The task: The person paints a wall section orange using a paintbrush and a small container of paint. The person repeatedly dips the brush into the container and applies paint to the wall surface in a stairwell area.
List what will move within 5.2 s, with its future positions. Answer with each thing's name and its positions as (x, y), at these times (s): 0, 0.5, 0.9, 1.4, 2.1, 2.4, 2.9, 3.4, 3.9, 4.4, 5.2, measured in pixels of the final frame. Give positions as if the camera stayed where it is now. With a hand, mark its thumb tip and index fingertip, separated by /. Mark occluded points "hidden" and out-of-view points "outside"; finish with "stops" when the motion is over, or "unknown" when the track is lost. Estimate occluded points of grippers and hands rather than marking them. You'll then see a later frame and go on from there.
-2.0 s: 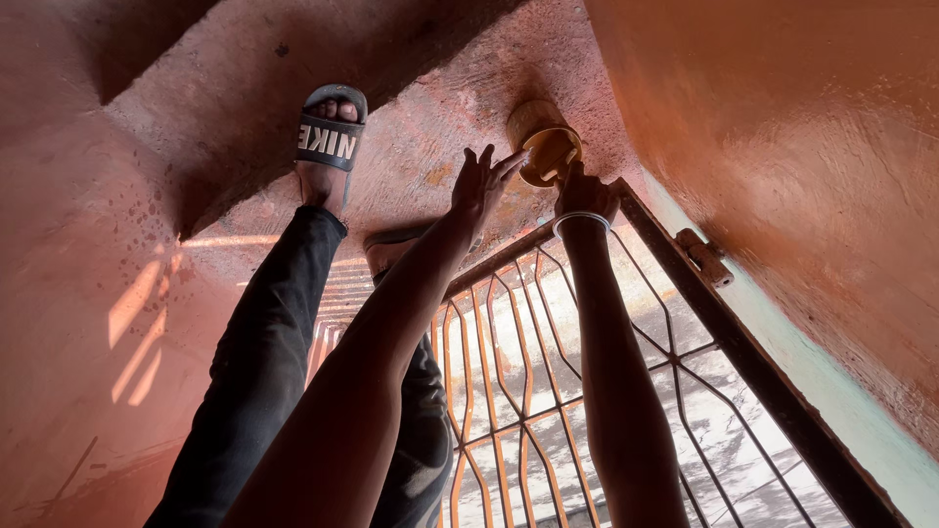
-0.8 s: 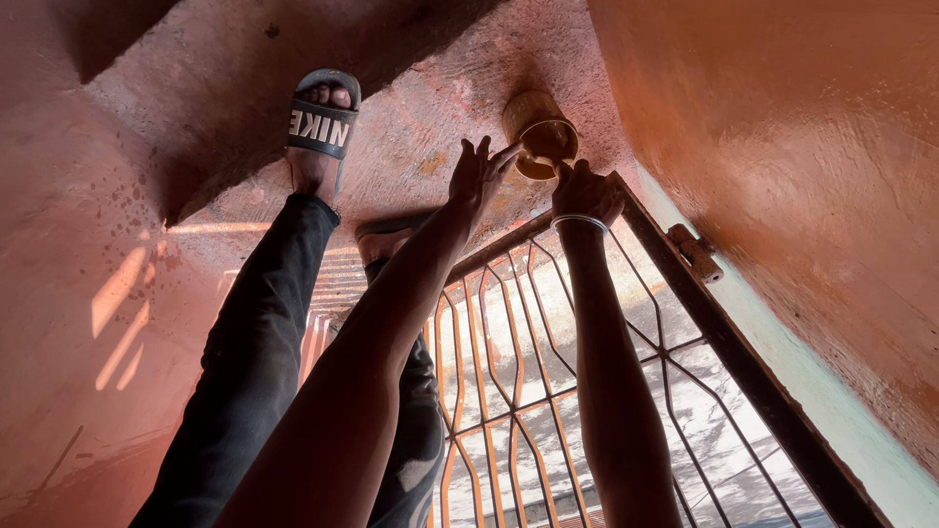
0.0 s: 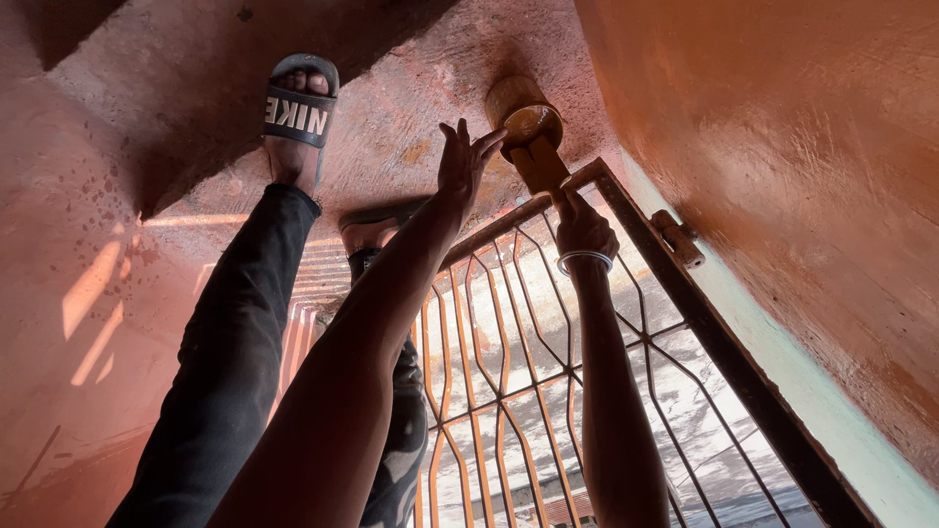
wide wooden-handled paintbrush: (549, 177) (569, 187) (545, 197) (523, 192) (492, 225) (505, 213) (503, 233) (512, 215) (501, 224) (476, 262) outside
left hand: (467, 188)/(502, 139) (480, 178)/(516, 138) (465, 191)/(501, 159) (456, 209)/(491, 152) (431, 218)/(465, 168) (434, 215)/(467, 170) (434, 223)/(468, 178) (436, 220)/(471, 176) (424, 223)/(458, 180) (400, 239)/(432, 196) outside
right hand: (558, 194)/(566, 190) (575, 203)/(581, 200) (559, 230)/(570, 206) (529, 247)/(532, 207) (505, 272)/(502, 234) (509, 255)/(522, 229) (518, 267)/(510, 253) (513, 251)/(533, 229) (509, 281)/(518, 241) (478, 322)/(488, 280) outside

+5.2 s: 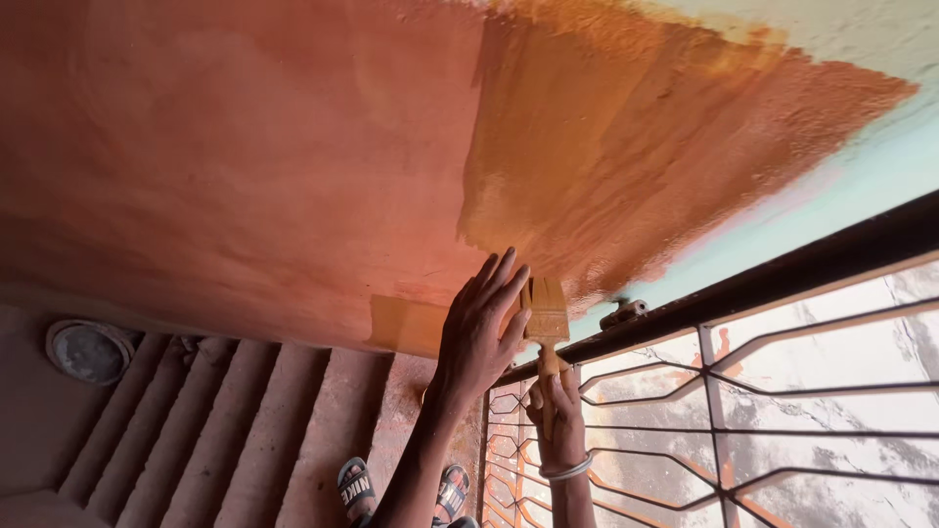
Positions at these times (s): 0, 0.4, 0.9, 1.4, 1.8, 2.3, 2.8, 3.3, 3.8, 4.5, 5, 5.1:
wide wooden-handled paintbrush: (546, 331) (934, 301) outside outside outside outside outside outside outside outside outside outside
left hand: (526, 310)/(523, 264) (864, 318)/(887, 206) unknown
right hand: (554, 378)/(549, 351) (937, 417)/(897, 338) outside outside outside outside outside outside outside outside outside outside

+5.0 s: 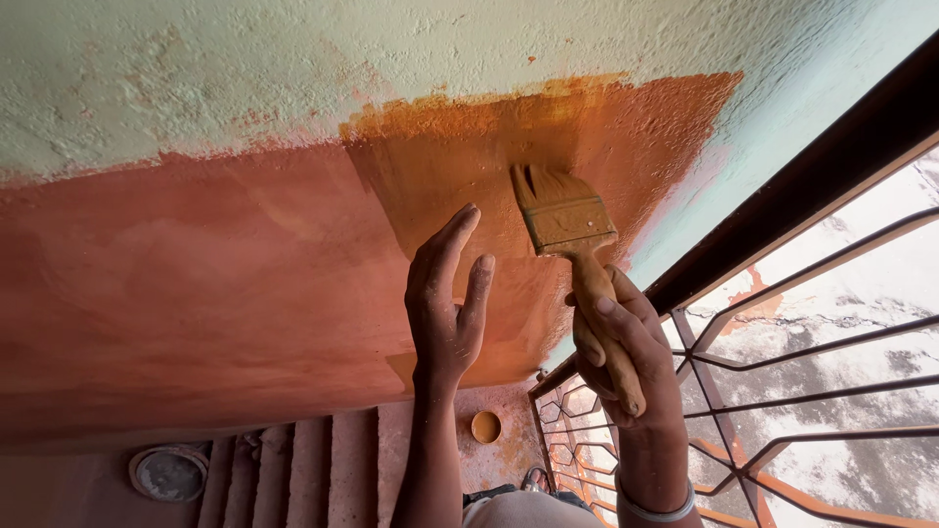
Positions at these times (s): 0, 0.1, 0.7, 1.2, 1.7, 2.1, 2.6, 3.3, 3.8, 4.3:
wide wooden-handled paintbrush: (574, 238) (580, 245) (535, 293) (530, 309) (564, 255) (524, 345) (551, 283) (607, 241) (578, 284) (569, 329)
left hand: (487, 256)/(472, 213) (490, 257)/(474, 215) (489, 262)/(476, 224) (486, 266)/(474, 228) (472, 266)/(461, 230) (484, 270)/(476, 235) (498, 267)/(488, 229) (519, 268)/(510, 229) (536, 264)/(527, 219) (530, 262)/(520, 218)
right hand: (602, 299)/(577, 296) (601, 315)/(583, 304) (548, 320)/(536, 323) (540, 352)/(531, 347) (575, 331)/(562, 319) (531, 369)/(523, 371) (563, 340)/(551, 329) (617, 316)/(604, 302) (593, 336)/(584, 335) (584, 363)/(571, 362)

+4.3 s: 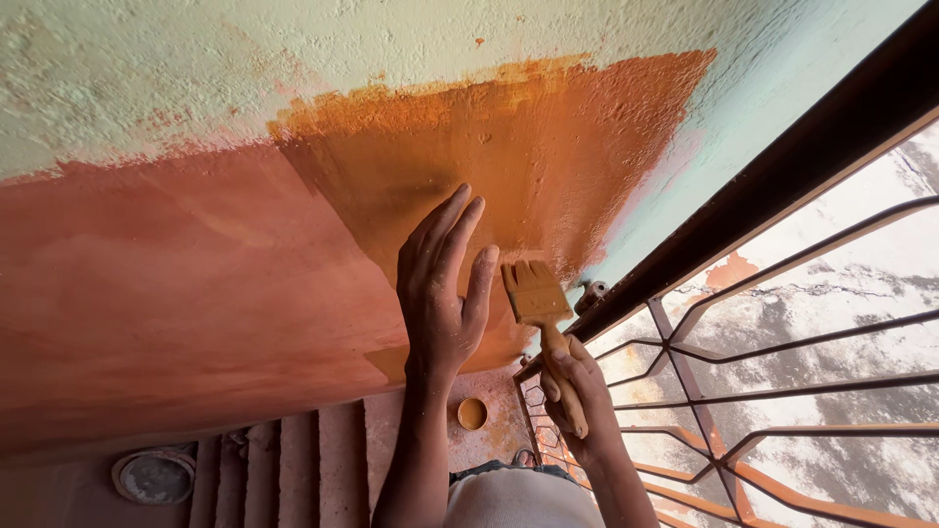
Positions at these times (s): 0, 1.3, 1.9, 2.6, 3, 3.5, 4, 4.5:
wide wooden-handled paintbrush: (543, 312) (487, 215) (503, 212) (572, 242) (541, 320) (591, 240) (598, 254) (544, 322)
left hand: (491, 247)/(478, 201) (424, 247)/(401, 198) (408, 250)/(383, 202) (474, 266)/(460, 222) (498, 261)/(484, 217) (503, 262)/(487, 220) (496, 257)/(481, 215) (449, 259)/(432, 217)
right hand: (559, 348)/(547, 346) (511, 301)/(498, 289) (516, 304)/(509, 294) (586, 317)/(573, 306) (555, 349)/(545, 349) (600, 321)/(593, 309) (618, 324)/(602, 313) (555, 347)/(547, 351)

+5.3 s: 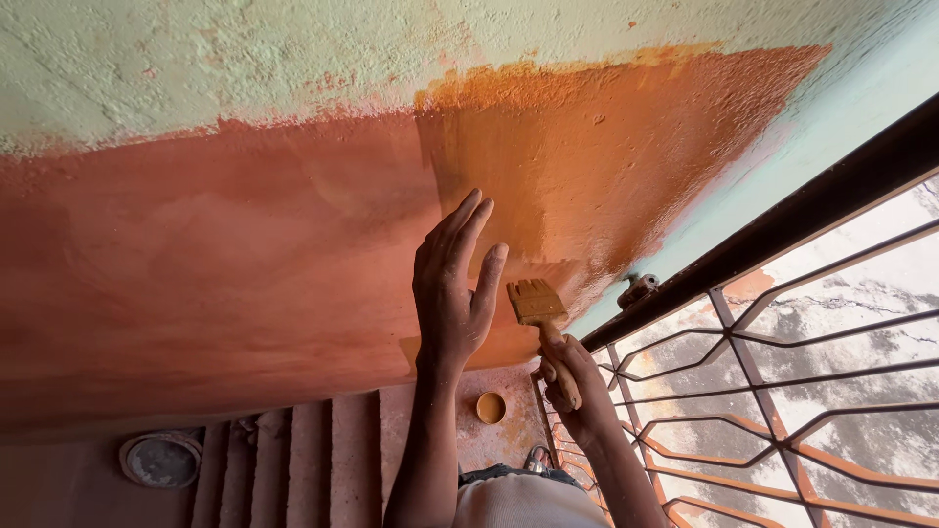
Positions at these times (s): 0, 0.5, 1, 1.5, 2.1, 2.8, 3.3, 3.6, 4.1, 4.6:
wide wooden-handled paintbrush: (541, 312) (544, 233) (574, 203) (488, 281) (466, 293) (479, 259) (501, 212) (530, 307) (604, 278) (559, 298)
left hand: (500, 245)/(486, 202) (478, 244)/(465, 198) (447, 210)/(447, 183) (393, 115)/(376, 65) (384, 109)/(369, 58) (395, 121)/(383, 72) (389, 122)/(372, 70) (421, 185)/(406, 143) (502, 282)/(496, 254) (521, 301)/(516, 278)
right hand: (554, 332)/(548, 341) (553, 290)/(535, 281) (579, 295)/(559, 275) (502, 313)/(492, 318) (478, 322)/(468, 321) (489, 312)/(477, 304) (509, 292)/(498, 279) (538, 341)/(528, 345) (607, 334)/(592, 324) (577, 336)/(561, 338)

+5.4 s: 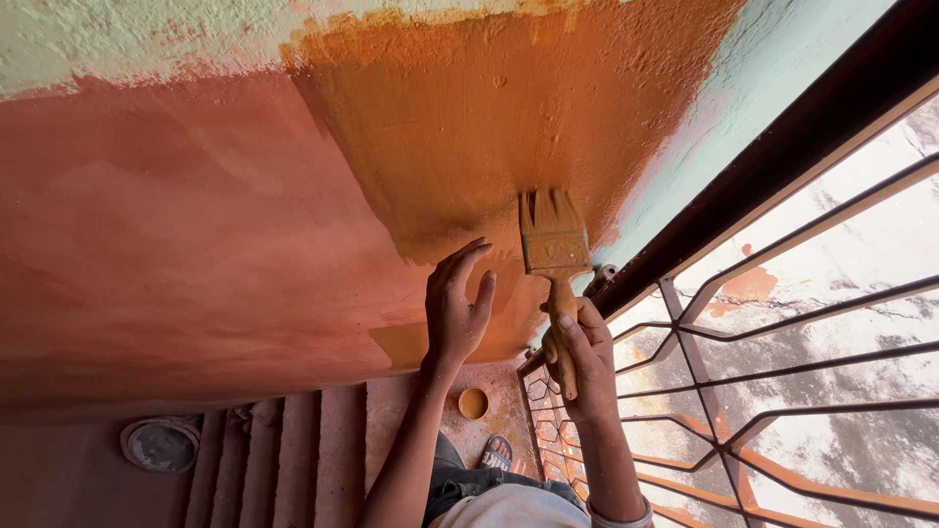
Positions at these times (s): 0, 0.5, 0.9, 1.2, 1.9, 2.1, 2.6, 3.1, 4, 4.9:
wide wooden-handled paintbrush: (558, 260) (533, 307) (537, 277) (544, 314) (557, 301) (597, 252) (565, 325) (580, 282) (533, 321) (517, 257)
left hand: (490, 272)/(487, 245) (491, 274)/(488, 247) (483, 274)/(480, 248) (507, 281)/(504, 254) (520, 281)/(517, 253) (515, 274)/(512, 247) (525, 272)/(521, 243) (523, 275)/(519, 247) (495, 275)/(492, 244) (445, 268)/(436, 232)
right hand: (564, 321)/(551, 315) (546, 339)/(535, 345) (546, 327)/(531, 322) (553, 346)/(539, 349) (566, 329)/(551, 333) (605, 320)/(590, 312) (572, 346)/(559, 352) (588, 324)/(575, 326) (541, 342)/(530, 345) (527, 303)/(519, 312)

